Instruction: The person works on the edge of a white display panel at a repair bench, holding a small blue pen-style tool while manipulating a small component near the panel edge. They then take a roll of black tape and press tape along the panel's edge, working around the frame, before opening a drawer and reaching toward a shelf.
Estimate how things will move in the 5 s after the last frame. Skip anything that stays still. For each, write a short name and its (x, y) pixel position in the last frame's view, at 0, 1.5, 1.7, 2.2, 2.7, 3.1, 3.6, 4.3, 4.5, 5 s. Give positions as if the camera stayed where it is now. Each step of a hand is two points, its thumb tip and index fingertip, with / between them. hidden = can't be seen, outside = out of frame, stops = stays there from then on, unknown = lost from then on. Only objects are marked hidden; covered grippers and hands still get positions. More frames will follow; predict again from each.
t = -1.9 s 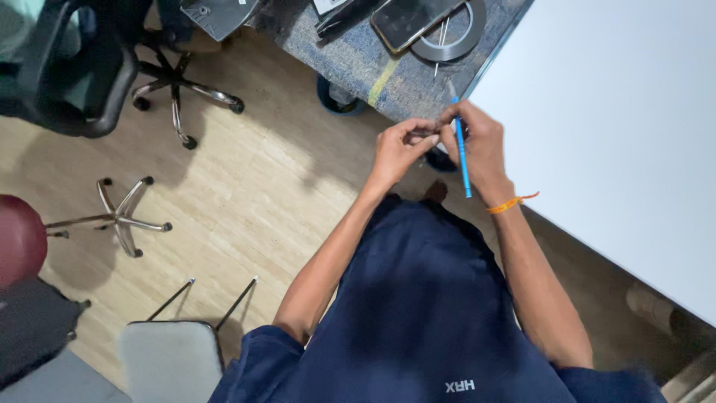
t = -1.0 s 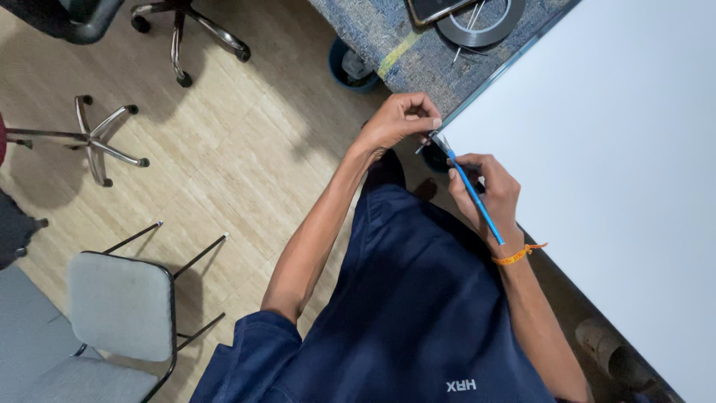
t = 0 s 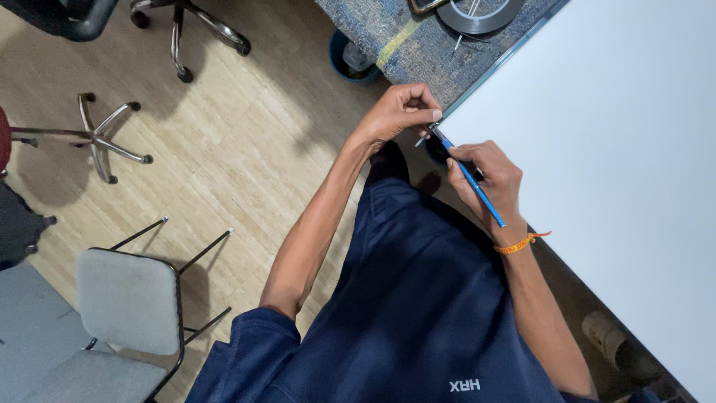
blue craft knife: (470, 179) (518, 233) (518, 218) (511, 209) (489, 193) (502, 186) (516, 172) (519, 170) (521, 165) (523, 165)
thin black tape strip: (424, 137) (461, 182) (453, 171) (448, 170) (453, 142) (461, 134) (474, 122) (473, 121) (475, 116) (475, 128)
left hand: (439, 114)/(435, 113) (476, 166)/(472, 164) (457, 156)/(454, 159) (431, 174)/(438, 178) (447, 156)/(444, 144) (457, 145)/(455, 137) (469, 132)/(467, 125) (470, 129)/(468, 122) (470, 126)/(468, 120) (473, 137)/(472, 132)
right hand: (452, 159)/(454, 155) (504, 210)/(502, 203) (506, 195)/(502, 186) (495, 188)/(493, 180) (475, 176)/(478, 168) (486, 171)/(487, 165) (500, 155)/(499, 148) (501, 154)/(501, 148) (501, 148)/(501, 142) (506, 151)/(504, 142)

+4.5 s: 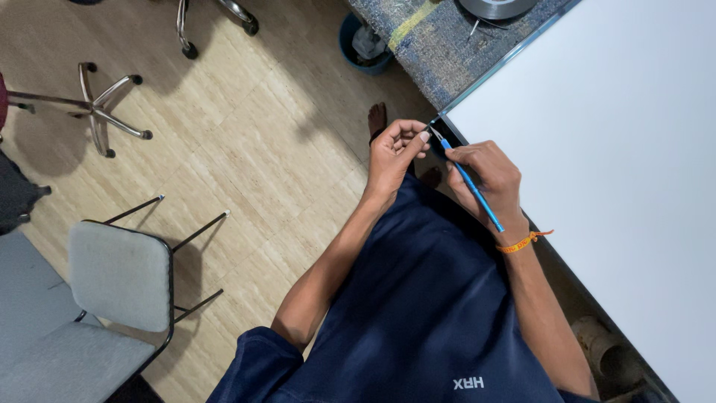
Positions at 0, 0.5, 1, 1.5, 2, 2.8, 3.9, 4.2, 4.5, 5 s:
blue craft knife: (470, 182) (473, 182) (457, 170) (452, 160) (440, 164) (441, 176) (423, 177) (415, 182) (415, 185) (430, 185)
thin black tape strip: (431, 124) (432, 146) (418, 173) (429, 183) (411, 190) (394, 208) (380, 227) (376, 233) (376, 230) (374, 208)
left hand: (426, 135)/(424, 128) (429, 147)/(429, 141) (419, 158)/(420, 150) (424, 154)/(427, 147) (417, 158)/(419, 151) (402, 165)/(405, 163) (401, 178)/(402, 171) (400, 180)/(400, 175) (397, 179)/(399, 177) (385, 174)/(390, 171)
right hand: (450, 162)/(450, 156) (456, 165)/(454, 155) (440, 166)/(443, 162) (435, 160)/(439, 155) (426, 162)/(429, 160) (428, 170)/(432, 171) (411, 185)/(414, 178) (406, 189)/(409, 180) (406, 192)/(409, 184) (417, 188)/(423, 184)

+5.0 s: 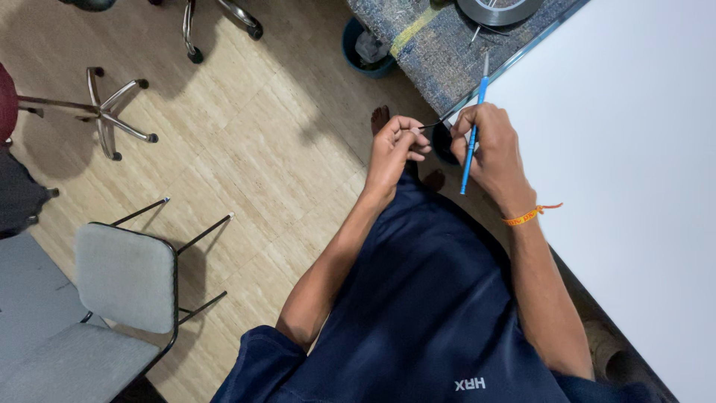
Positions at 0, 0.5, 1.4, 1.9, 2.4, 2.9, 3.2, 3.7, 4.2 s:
blue craft knife: (474, 130) (470, 132) (511, 178) (490, 211) (476, 267) outside outside outside outside
thin black tape strip: (431, 125) (429, 124) (420, 159) stops
left hand: (415, 131)/(421, 127) (434, 129)/(428, 130) (384, 154)/(390, 168) (411, 178)/(411, 195) (426, 215)/(436, 208) (412, 288)/(392, 310) (423, 287)/(431, 282) (431, 261)/(417, 274) (447, 187)/(448, 187)
right hand: (457, 137)/(466, 129) (453, 136)/(464, 129) (488, 167)/(498, 170) (472, 200)/(479, 202) (463, 252)/(472, 257) (449, 391)/(460, 402) (448, 397)/outside (476, 400)/outside outside

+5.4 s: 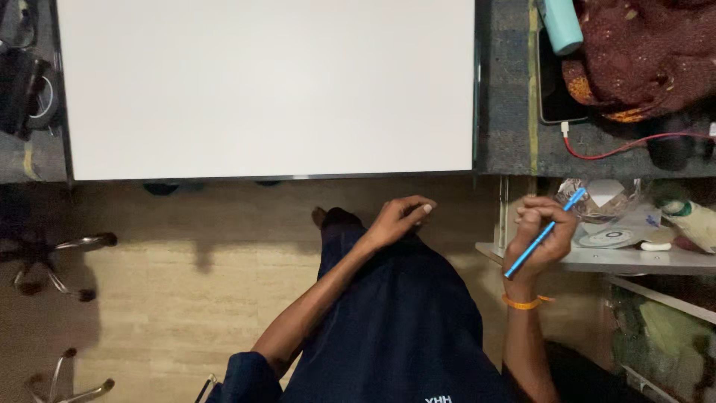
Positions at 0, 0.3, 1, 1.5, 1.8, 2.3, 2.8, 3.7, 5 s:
blue craft knife: (547, 231) (507, 212) (499, 196) (573, 213) (549, 200) (552, 199) (548, 199) (550, 187) (535, 179)
left hand: (427, 209)/(432, 206) (460, 193)/(467, 187) (465, 187)/(476, 187) (468, 185)/(477, 187) (467, 184)/(478, 184) (468, 180)/(478, 179) (466, 180)/(476, 179) (465, 176)/(475, 177) (460, 175)/(470, 176)
right hand: (531, 211)/(538, 214) (481, 199)/(494, 201) (471, 185)/(488, 186) (565, 211)/(538, 195) (510, 193)/(517, 185) (500, 185)/(511, 182) (497, 183)/(508, 180) (503, 177)/(515, 173) (501, 170)/(505, 170)

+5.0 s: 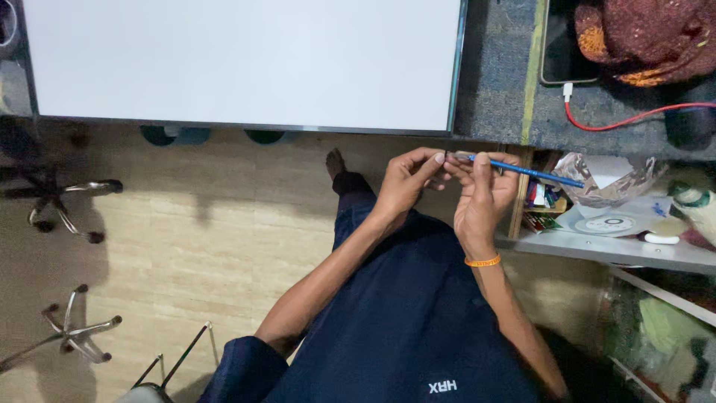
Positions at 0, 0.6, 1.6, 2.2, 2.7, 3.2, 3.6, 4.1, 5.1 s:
blue craft knife: (517, 169) (522, 178) (528, 175) (531, 174) (533, 172) (533, 176) (532, 169) stops
thin black tape strip: (446, 151) (446, 148) (448, 143) (451, 141) stops
left hand: (440, 157)/(451, 158) (442, 155)/(455, 156) (445, 150)/(460, 150) (446, 148)/(462, 148) stops

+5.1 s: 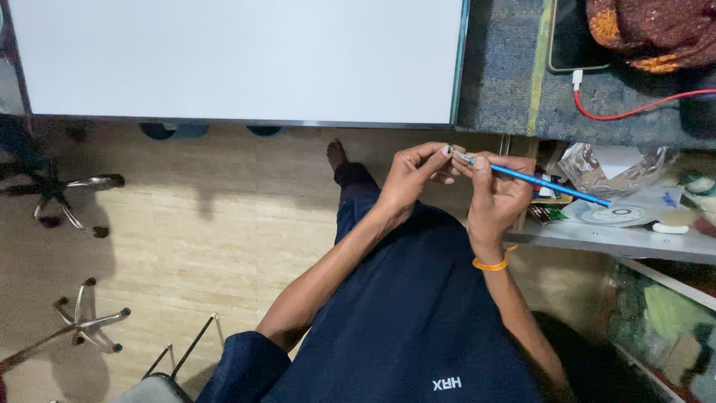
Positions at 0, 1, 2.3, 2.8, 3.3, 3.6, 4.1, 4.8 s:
blue craft knife: (533, 179) (533, 173) (506, 141) (493, 182) (480, 182) (479, 185) (492, 162) (480, 149)
left hand: (446, 151)/(461, 152) (447, 150)/(461, 151) (447, 145)/(456, 137) (448, 152)/(458, 142) (448, 151)/(456, 138) (450, 151)/(457, 139) (449, 152)/(467, 154) (451, 119)/(454, 95)
right hand: (481, 160)/(494, 159) (482, 156)/(490, 155) (499, 131)/(488, 140) (454, 163)/(479, 142) (447, 159)/(462, 143) (452, 158)/(459, 148) (470, 127)/(475, 121) (471, 101)/(480, 96)

